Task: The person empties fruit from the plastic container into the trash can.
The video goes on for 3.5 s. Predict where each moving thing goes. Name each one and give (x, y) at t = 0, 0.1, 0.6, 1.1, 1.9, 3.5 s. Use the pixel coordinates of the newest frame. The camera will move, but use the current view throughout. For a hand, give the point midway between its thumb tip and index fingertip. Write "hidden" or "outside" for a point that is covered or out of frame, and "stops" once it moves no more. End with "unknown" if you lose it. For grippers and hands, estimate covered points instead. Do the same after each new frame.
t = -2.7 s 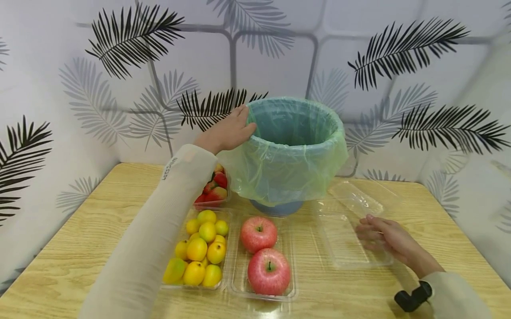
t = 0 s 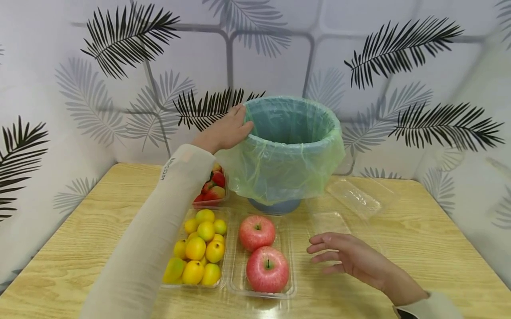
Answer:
clear plastic apple tray: (263, 257) (263, 257) (263, 257) (263, 257) (275, 259) (296, 263)
large red apple: (267, 269) (267, 269) (267, 269) (267, 269) (279, 273) (302, 277)
red apple: (257, 232) (257, 232) (257, 232) (257, 232) (265, 235) (278, 239)
right hand: (313, 234) (310, 237) (296, 245) (294, 249) (294, 242) (300, 236)

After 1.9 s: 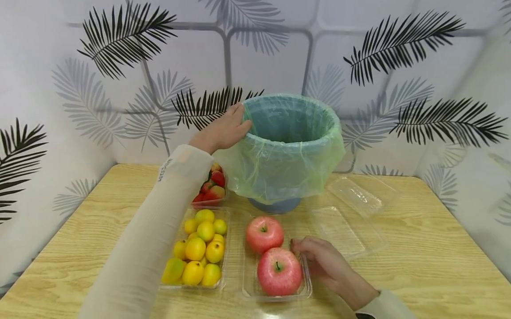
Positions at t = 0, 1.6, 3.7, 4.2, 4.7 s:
clear plastic apple tray: (275, 259) (296, 263) hidden hidden (346, 118)
large red apple: (279, 272) (302, 276) hidden hidden (349, 121)
red apple: (264, 235) (278, 239) hidden hidden (333, 101)

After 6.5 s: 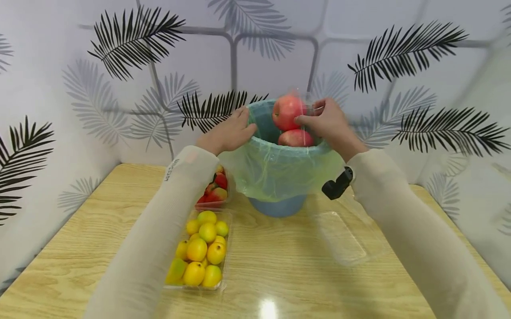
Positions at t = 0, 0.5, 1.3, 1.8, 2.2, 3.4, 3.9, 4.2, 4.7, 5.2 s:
clear plastic apple tray: (299, 119) (292, 119) (304, 122) (318, 108) (331, 110) (371, 146) (362, 197) (353, 212) (325, 244) (296, 263)
red apple: (289, 113) (267, 137) (267, 137) (267, 137) hidden hidden hidden hidden hidden hidden
right hand: (303, 117) (300, 121) (313, 109) (333, 104) (350, 109) (379, 139) (369, 176) (355, 193) (332, 221) (307, 237)

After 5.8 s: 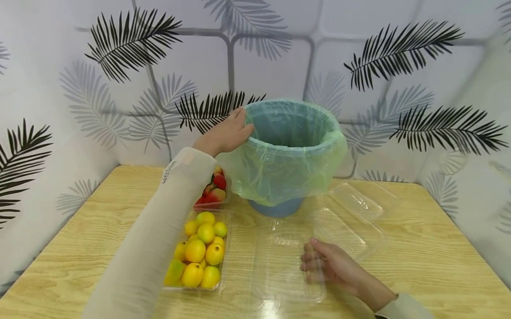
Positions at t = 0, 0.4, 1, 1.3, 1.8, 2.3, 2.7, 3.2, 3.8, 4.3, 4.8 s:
right hand: (303, 239) (306, 234) (306, 234) (307, 227) (318, 206) (332, 161) (334, 134) (322, 120) (311, 116) (309, 120) (307, 120)

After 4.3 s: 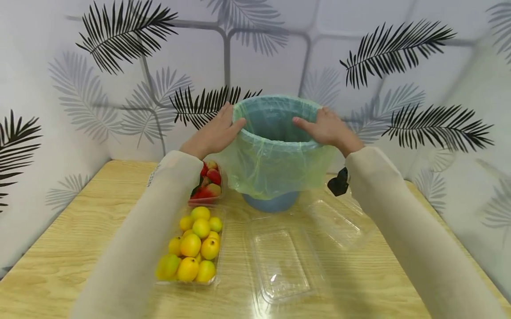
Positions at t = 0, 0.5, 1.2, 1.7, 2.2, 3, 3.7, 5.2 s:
clear plastic yellow-fruit tray: (191, 245) (191, 245) (191, 245) (191, 245) (191, 245) (197, 248) (200, 250) (199, 237)
bunch of small yellow fruits: (192, 245) (192, 245) (192, 245) (192, 245) (192, 245) (198, 246) (201, 247) (199, 234)
left hand: (240, 116) (198, 145) (174, 200) (173, 224) (178, 228) (182, 227) (185, 229) (185, 221)

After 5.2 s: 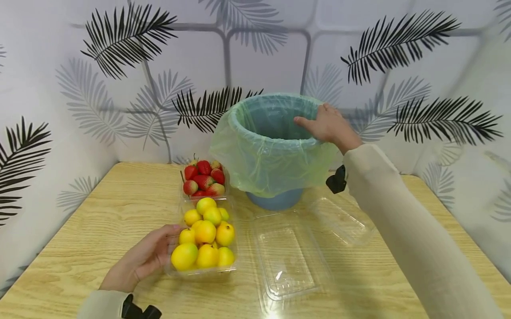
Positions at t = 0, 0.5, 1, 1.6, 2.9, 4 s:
clear plastic yellow-fruit tray: (203, 237) (195, 219) (193, 188) (197, 155) (249, 103) (257, 102)
bunch of small yellow fruits: (204, 235) (195, 216) (192, 183) (197, 150) (251, 98) (265, 109)
left hand: (190, 222) (180, 204) (176, 177) (182, 147) (230, 99) (250, 99)

